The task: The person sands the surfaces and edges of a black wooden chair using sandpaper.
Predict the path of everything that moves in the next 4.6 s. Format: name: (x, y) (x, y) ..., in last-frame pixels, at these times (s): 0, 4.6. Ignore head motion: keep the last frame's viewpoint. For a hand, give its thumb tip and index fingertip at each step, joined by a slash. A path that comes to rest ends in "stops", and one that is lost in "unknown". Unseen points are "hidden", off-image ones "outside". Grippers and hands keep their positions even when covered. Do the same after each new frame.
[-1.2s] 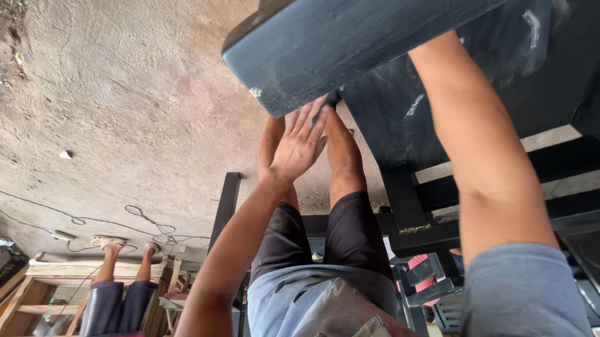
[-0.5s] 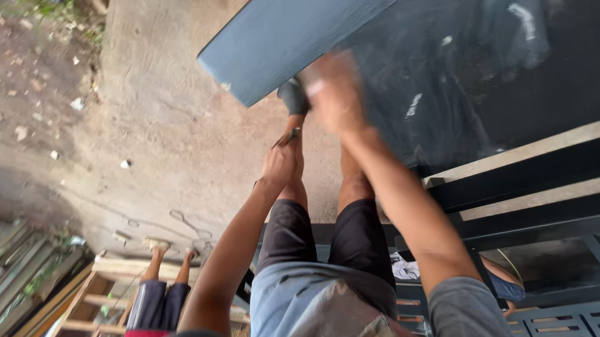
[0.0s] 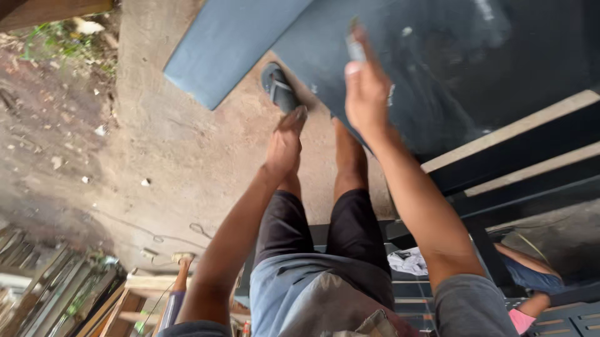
left hand: (295, 131)/(305, 111) (357, 80)/(350, 25)

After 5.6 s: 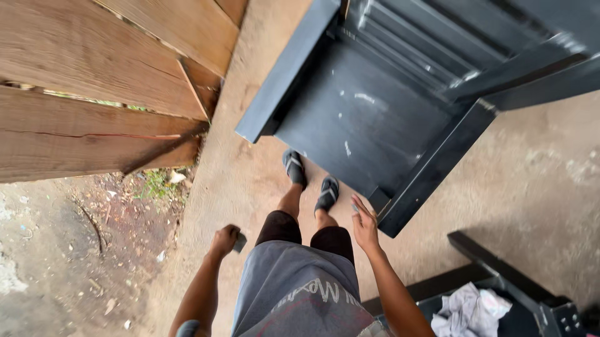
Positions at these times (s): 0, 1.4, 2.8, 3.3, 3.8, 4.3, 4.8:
yellow-backed folded sandpaper: (239, 242) (183, 183) outside outside outside stops
gray and yellow sandpaper sheet: (356, 208) (352, 203) (348, 27) (337, 28) (350, 25) (292, 81) (293, 79)
left hand: (239, 226)/(242, 223) (191, 184)/(191, 175) (319, 16)/outside (320, 17)/outside (321, 17)/outside (327, 11)/outside (325, 12)/outside
right hand: (356, 212)/(354, 198) (374, 207)/(361, 191) (338, 29)/(334, 37) (328, 26)/(343, 20) (339, 28)/(336, 35) (286, 77)/(299, 78) (290, 76)/(302, 75)

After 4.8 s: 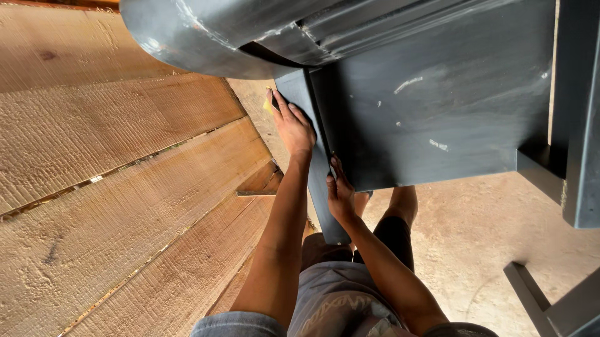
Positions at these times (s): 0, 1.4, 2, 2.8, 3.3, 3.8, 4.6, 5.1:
yellow-backed folded sandpaper: (269, 103) (254, 94) (262, 93) hidden hidden (315, 307) (304, 321) (304, 257)
gray and yellow sandpaper sheet: (333, 169) (291, 55) (319, 61) (347, 227) (462, 287) (560, 296) (558, 328) (512, 297)
right hand: (329, 173)/(333, 156) (291, 64)/(286, 62) (314, 78)/(311, 78) (341, 232)/(344, 217) (455, 287)/(456, 285) (561, 287)/(544, 287) (549, 320)/(541, 316) (516, 305)/(506, 293)

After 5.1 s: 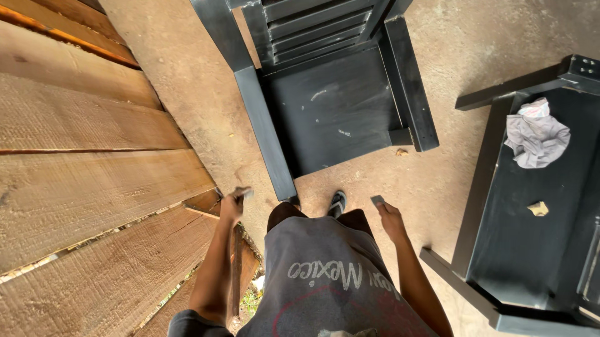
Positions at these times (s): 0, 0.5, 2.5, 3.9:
yellow-backed folded sandpaper: (244, 193) (328, 154) (302, 99) (303, 96)
gray and yellow sandpaper sheet: (378, 201) (382, 160) hidden hidden
left hand: (244, 195)/(252, 188) (336, 163)/(335, 152) (305, 117)/(312, 99) (306, 109)/(312, 97)
right hand: (378, 202)/(377, 204) (394, 160)/(382, 159) (350, 122)/(356, 117) unknown

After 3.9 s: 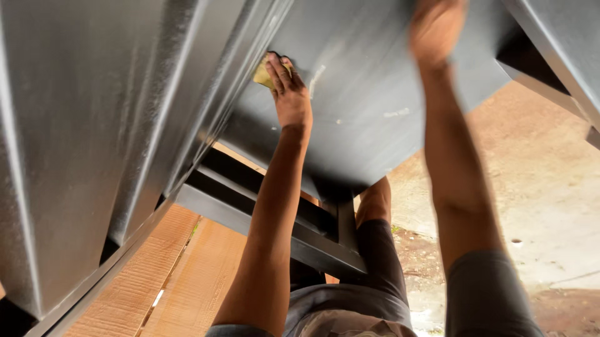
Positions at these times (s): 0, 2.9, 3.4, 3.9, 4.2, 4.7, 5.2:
yellow-backed folded sandpaper: (268, 71) (262, 60) (264, 60) (269, 59) (284, 115) (195, 167) (198, 174)
gray and yellow sandpaper sheet: hidden outside outside (505, 8) (363, 189) (384, 181) (432, 119)
left hand: (290, 86)/(283, 60) (286, 79)/(278, 50) (290, 78)/(281, 46) (292, 77)/(284, 46) (284, 119)/(281, 103) (209, 180)/(213, 164) (219, 187)/(216, 173)

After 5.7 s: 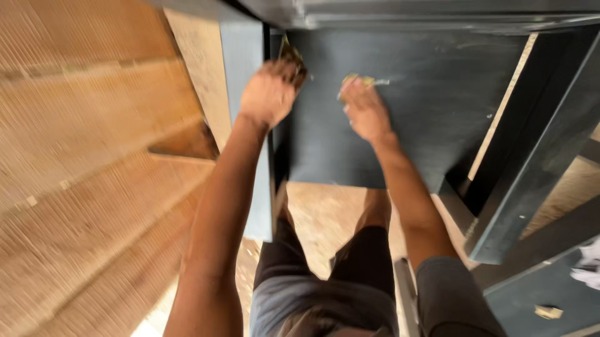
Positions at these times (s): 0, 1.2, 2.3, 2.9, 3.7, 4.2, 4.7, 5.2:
yellow-backed folded sandpaper: (291, 58) (275, 105) (265, 105) (269, 103) (289, 110) (291, 113) (289, 107) (278, 179)
gray and yellow sandpaper sheet: (355, 86) hidden (423, 28) (394, 21) (346, 17) (315, 14) (300, 55) (288, 87)
left hand: (291, 75)/(297, 64) (285, 130)/(283, 93) (284, 129)/(281, 95) (287, 126)/(284, 94) (291, 132)/(286, 99) (294, 133)/(292, 101) (295, 128)/(286, 96) (293, 184)/(279, 168)
right hand: (352, 102)/(351, 84) (394, 18)/(397, 22) (429, 49)/(438, 33) (372, 46)/(376, 20) (282, 34)/(274, 17) (319, 34)/(316, 16) unknown

